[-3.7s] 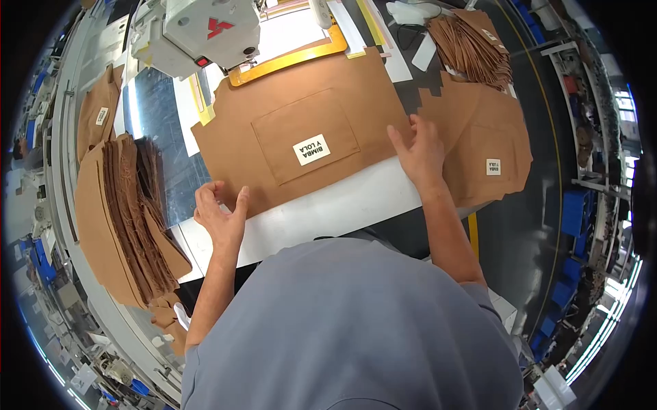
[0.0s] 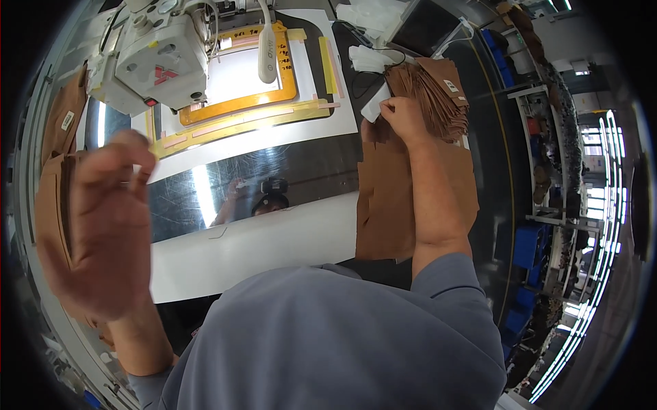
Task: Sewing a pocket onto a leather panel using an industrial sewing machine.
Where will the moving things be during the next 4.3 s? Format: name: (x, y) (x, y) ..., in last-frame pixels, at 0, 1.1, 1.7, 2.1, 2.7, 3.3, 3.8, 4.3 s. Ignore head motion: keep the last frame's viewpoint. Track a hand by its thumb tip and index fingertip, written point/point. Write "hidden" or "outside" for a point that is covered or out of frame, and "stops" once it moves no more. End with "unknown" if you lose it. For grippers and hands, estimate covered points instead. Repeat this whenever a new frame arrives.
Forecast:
white reinforcement strip: (376, 102) (371, 105) (371, 100) (265, 163) (220, 141) (229, 122) (239, 120) (232, 121)
left hand: (44, 253)/(118, 160) (229, 170)/(244, 179) (231, 169)/(245, 176) (265, 159)/(270, 156) (202, 148)/(209, 144) (230, 173)/(212, 141) (245, 162)/(217, 122) (243, 155)/(211, 121)
right hand: (382, 107)/(383, 108) (366, 112)/(370, 112) (376, 102)/(378, 103) (273, 164)/(276, 161) (254, 142)/(239, 133) (240, 125)/(240, 122) (274, 118)/(285, 115) (270, 142)/(280, 131)

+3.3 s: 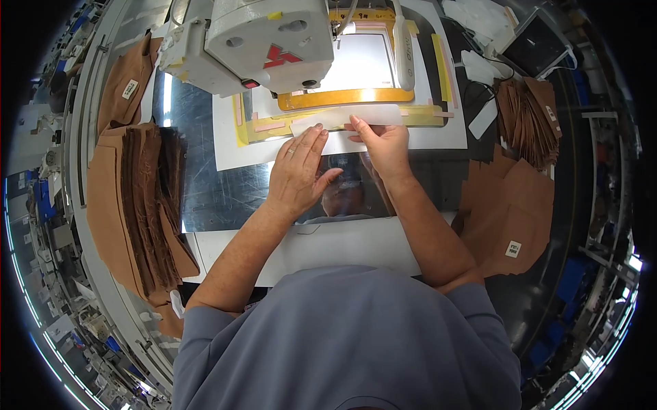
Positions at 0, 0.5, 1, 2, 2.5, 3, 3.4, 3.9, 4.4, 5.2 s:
large plain brown panel: (109, 210) (109, 210) (109, 210) (109, 210) (109, 210) (109, 210) (109, 210) (109, 226) (102, 235) (342, 184)
left hand: (336, 168)/(321, 131) (352, 158)/(323, 108) (351, 151)/(318, 106) (333, 142)/(317, 105) (332, 139)/(315, 106) (333, 137)/(310, 107) (325, 136)/(296, 108) (118, 183)/(115, 187) (96, 210)/(96, 209) (363, 250)/(368, 223)
right hand: (353, 118)/(352, 115) (387, 117)/(398, 116) (382, 142)/(395, 134) (334, 146)/(340, 107) (362, 124)/(382, 95) (373, 125)/(399, 101) (380, 118)/(417, 91) (397, 106)/(426, 86) (407, 142)/(420, 120) (402, 204)/(430, 156)

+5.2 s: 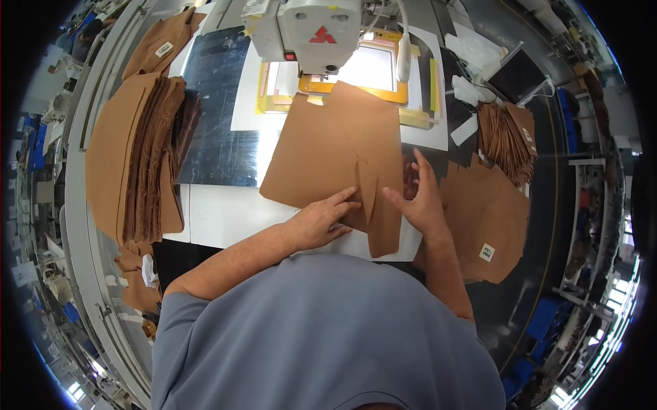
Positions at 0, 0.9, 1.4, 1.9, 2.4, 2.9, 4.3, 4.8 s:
large plain brown panel: (339, 159) (339, 169) (344, 177) (354, 185) (351, 180) (353, 170) (356, 155) (360, 154)
left hand: (347, 226)/(355, 203) (286, 143)/(275, 135) (301, 142)/(292, 137) (293, 137)/(285, 134) (297, 134)/(290, 130) (285, 125)/(280, 127) stops
right hand: (388, 187)/(416, 151) (449, 147)/(442, 143) (367, 174)/(376, 143) (451, 203)/(450, 195) (408, 143)/(420, 131) (414, 135)/(419, 143) (414, 132)/(422, 138) (416, 134)/(424, 141)

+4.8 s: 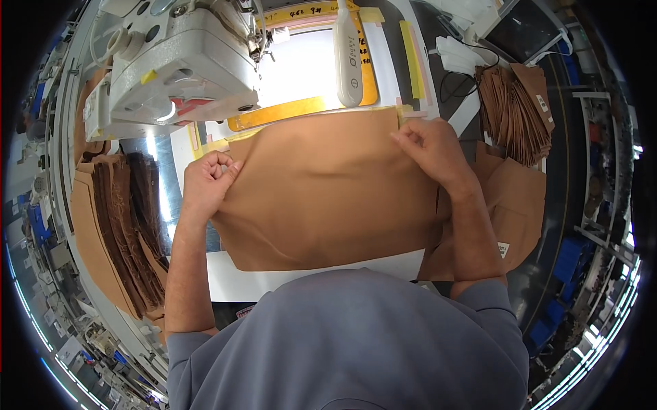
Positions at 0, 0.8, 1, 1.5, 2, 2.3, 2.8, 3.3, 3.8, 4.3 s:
large plain brown panel: (326, 190) (323, 175) (319, 157) (311, 82) (308, 81) (300, 80) (221, 132) (298, 79) stops
left hand: (238, 167)/(229, 173) (230, 145)/(225, 152) (222, 125)/(216, 127) (179, 110)/(174, 104) (217, 161)/(202, 141) (243, 170)/(217, 134) (236, 165)/(212, 136) (253, 182)/(221, 148) (256, 173)/(223, 139) (241, 177)/(215, 141)
right hand: (395, 138)/(408, 142) (394, 108)/(404, 114) (387, 86)/(397, 92) (364, 4)/outside (397, 123)/(406, 92) (391, 125)/(401, 90) (397, 131)/(404, 93) (409, 141)/(409, 106) (409, 140)/(413, 105) (395, 143)/(406, 104)

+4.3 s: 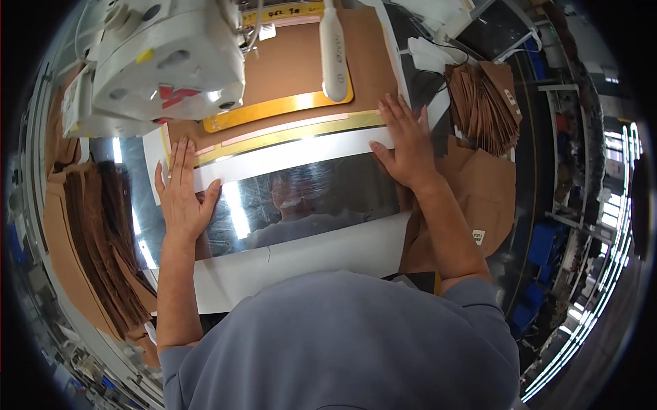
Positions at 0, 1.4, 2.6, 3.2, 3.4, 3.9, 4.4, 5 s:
left hand: (217, 181)/(190, 143) (190, 128)/(184, 122) (206, 171)/(184, 140) (206, 170)/(188, 140) (207, 172)/(189, 142) (207, 171)/(188, 142) (204, 169)/(179, 137) (203, 167)/(177, 135)
right hand: (370, 141)/(381, 102) (363, 82)/(382, 52) (367, 128)/(375, 94) (378, 131)/(381, 99) stops

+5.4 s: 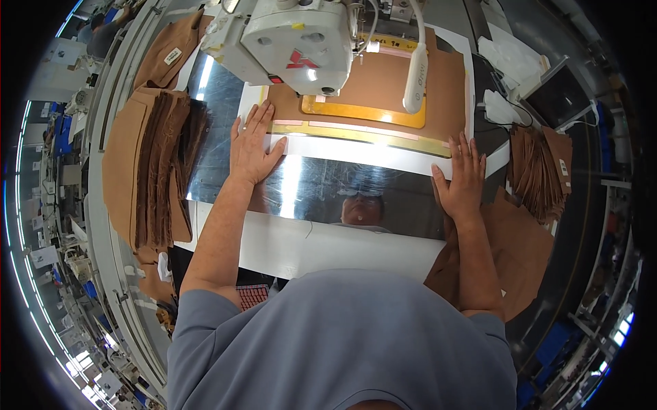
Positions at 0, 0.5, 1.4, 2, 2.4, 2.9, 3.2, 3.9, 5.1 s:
small brown pocket piece with white label: (558, 159) (558, 159) (558, 159) (558, 159) (558, 159) (558, 159) (558, 159) (556, 156) (381, 172)
left hand: (281, 140)/(269, 106) (277, 140)/(267, 107) (275, 145)/(273, 114) (286, 140)/(273, 107) (292, 138)/(277, 107) (274, 137)/(267, 110) (269, 135)/(265, 109) (291, 150)/(292, 138) (346, 159)/(347, 144)
right hand: (436, 166)/(453, 138) (432, 166)/(455, 137) (434, 167)/(456, 142) (442, 162)/(457, 137) (450, 159)/(462, 135) (443, 163)/(457, 141) (508, 171)/(520, 160) (542, 166)/(545, 168) (368, 129)/(367, 128)

